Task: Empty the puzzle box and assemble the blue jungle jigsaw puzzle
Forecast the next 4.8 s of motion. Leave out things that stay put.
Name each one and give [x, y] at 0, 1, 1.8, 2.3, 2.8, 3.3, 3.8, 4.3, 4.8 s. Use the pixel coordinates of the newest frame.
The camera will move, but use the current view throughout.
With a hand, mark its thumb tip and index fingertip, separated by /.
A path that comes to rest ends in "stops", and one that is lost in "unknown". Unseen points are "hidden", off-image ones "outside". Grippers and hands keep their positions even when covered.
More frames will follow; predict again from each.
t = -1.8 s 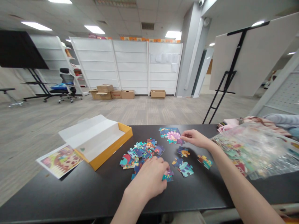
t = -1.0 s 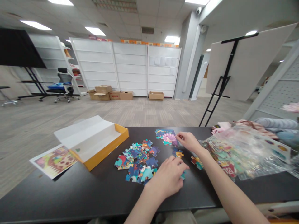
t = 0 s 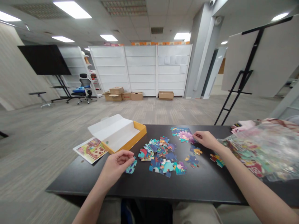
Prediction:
light turquoise puzzle piece: [168, 166] [168, 166] [168, 166] [168, 166] [167, 163] [167, 158] [170, 159] [176, 154] [199, 172]
left hand: [135, 159]/[133, 157] [142, 159]/[144, 155] [148, 153]/[147, 146] [170, 176]/[169, 162] [165, 169]/[166, 158] [166, 161]/[168, 151] [167, 160]/[170, 155] [172, 158]/[176, 151] [195, 173]/[202, 165]
right hand: [193, 136]/[195, 139] [193, 137]/[195, 140] [193, 137]/[195, 140] [192, 137]/[194, 140] [192, 137]/[194, 141] [192, 137]/[194, 140] [192, 137]/[194, 140] [202, 131]/[203, 134] [218, 161]/[218, 159]

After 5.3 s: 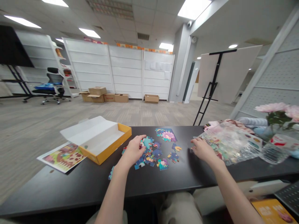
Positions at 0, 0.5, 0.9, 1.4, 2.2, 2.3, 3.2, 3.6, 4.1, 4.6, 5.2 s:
light turquoise puzzle piece: [147, 143] [138, 144] [124, 149] [120, 151] hidden hidden [120, 150] stops
dark blue puzzle piece: hidden hidden hidden [157, 150] [157, 150] [157, 147] [179, 153] [190, 156] stops
left hand: [143, 146]/[147, 137] [135, 151]/[137, 140] [122, 153]/[124, 145] [121, 154]/[122, 147] [142, 169]/[141, 154] [141, 168]/[140, 156] [147, 160]/[150, 147] [145, 159]/[148, 145] [148, 156]/[151, 143] [148, 158]/[151, 147] [146, 158]/[150, 146]
right hand: [193, 146]/[190, 143] [156, 144]/[156, 141] [156, 154]/[156, 153] [156, 154]/[156, 151] [157, 153]/[155, 148] [157, 149]/[155, 147] [178, 147]/[177, 144] [153, 148]/[152, 149] [154, 152]/[153, 150] [160, 146]/[157, 147] [154, 151]/[154, 154]

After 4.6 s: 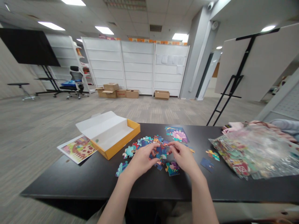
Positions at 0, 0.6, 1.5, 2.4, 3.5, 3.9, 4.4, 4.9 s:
teal, pink and purple puzzle piece: [173, 168] [173, 168] [173, 168] [173, 168] [173, 168] [174, 167] [176, 166] [179, 166]
cream and teal puzzle piece: hidden hidden [140, 154] [140, 154] [150, 160] [160, 171] [162, 180] [163, 173]
left hand: [157, 159]/[160, 147] [155, 159]/[159, 146] [137, 146]/[134, 140] [136, 150]/[136, 147] [157, 168]/[157, 155] [167, 186]/[165, 168] [170, 196]/[166, 175] [170, 179]/[166, 165]
right hand: [170, 147]/[167, 147] [164, 152]/[164, 156] [164, 156]/[163, 153] [165, 154]/[164, 154] [173, 160]/[172, 156] [176, 174]/[172, 163] [178, 173]/[176, 164] [180, 170]/[178, 163]

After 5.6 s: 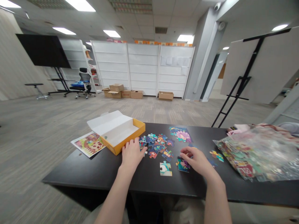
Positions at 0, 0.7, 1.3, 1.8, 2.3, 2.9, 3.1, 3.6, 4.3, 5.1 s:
teal, pink and purple puzzle piece: [183, 164] [183, 165] [183, 165] [183, 165] [184, 165] [185, 165] [185, 164] [186, 150] [176, 164] [160, 169]
cream and teal puzzle piece: [166, 169] [166, 169] [166, 169] [166, 169] [164, 167] [165, 169] [165, 170] hidden hidden [179, 168]
yellow and green puzzle piece: hidden hidden [155, 157] [174, 157] [176, 167] [176, 168] [176, 168] [176, 168] [189, 171] [191, 175]
left hand: [144, 146]/[138, 140] [141, 147]/[134, 138] [152, 162]/[152, 144] [171, 175]/[170, 150] [167, 176]/[170, 163] [169, 175]/[170, 171] [169, 174]/[170, 172] [174, 174]/[174, 173] [174, 171]/[175, 160] [160, 177]/[160, 169]
right hand: [181, 154]/[181, 154] [180, 153]/[180, 155] [176, 151]/[175, 154] [175, 155]/[176, 153] [174, 164]/[173, 163] [185, 169]/[183, 160] [186, 170]/[185, 162] [187, 149]/[188, 149] [177, 157]/[176, 160] [177, 170]/[175, 164]

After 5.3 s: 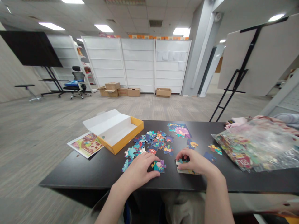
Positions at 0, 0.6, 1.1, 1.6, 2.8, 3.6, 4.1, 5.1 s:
orange and green puzzle piece: [215, 149] [215, 149] [215, 149] [215, 149] [203, 146] [204, 141] [160, 156] [155, 164]
teal, pink and purple puzzle piece: [159, 166] [160, 166] [160, 166] [160, 166] [161, 166] [163, 159] [166, 161] [165, 162]
left hand: [158, 175]/[159, 163] [147, 158]/[150, 156] [151, 157]/[153, 154] [147, 154]/[145, 157] [160, 168]/[159, 164] [165, 163]/[163, 158] [163, 162]/[161, 142] [155, 168]/[157, 161]
right hand: [180, 167]/[177, 162] [176, 152]/[175, 152] [173, 154]/[171, 149] [176, 154]/[175, 150] [203, 146]/[203, 143] [204, 142]/[204, 141] [161, 152]/[163, 151] [168, 166]/[164, 162]

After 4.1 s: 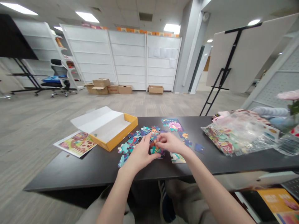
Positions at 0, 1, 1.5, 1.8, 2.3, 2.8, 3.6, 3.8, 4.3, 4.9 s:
orange and green puzzle piece: [156, 148] [150, 156] [152, 155] [154, 156] [151, 159] stops
blue and orange puzzle piece: hidden [155, 130] [155, 130] [155, 130] [155, 130] [154, 129] [168, 124] [170, 127] hidden hidden
left hand: [158, 155]/[155, 136] [151, 161]/[152, 155] [153, 160]/[152, 156] [158, 160]/[158, 154] [159, 161]/[159, 158] [157, 163]/[157, 160] stops
right hand: [156, 145]/[157, 144] [162, 158]/[159, 155] [162, 159]/[159, 156] [165, 150]/[162, 148] [168, 137]/[167, 138] [158, 131]/[157, 128] [167, 127]/[166, 125] [170, 129]/[170, 126] [155, 132]/[157, 129] [162, 125]/[160, 125]

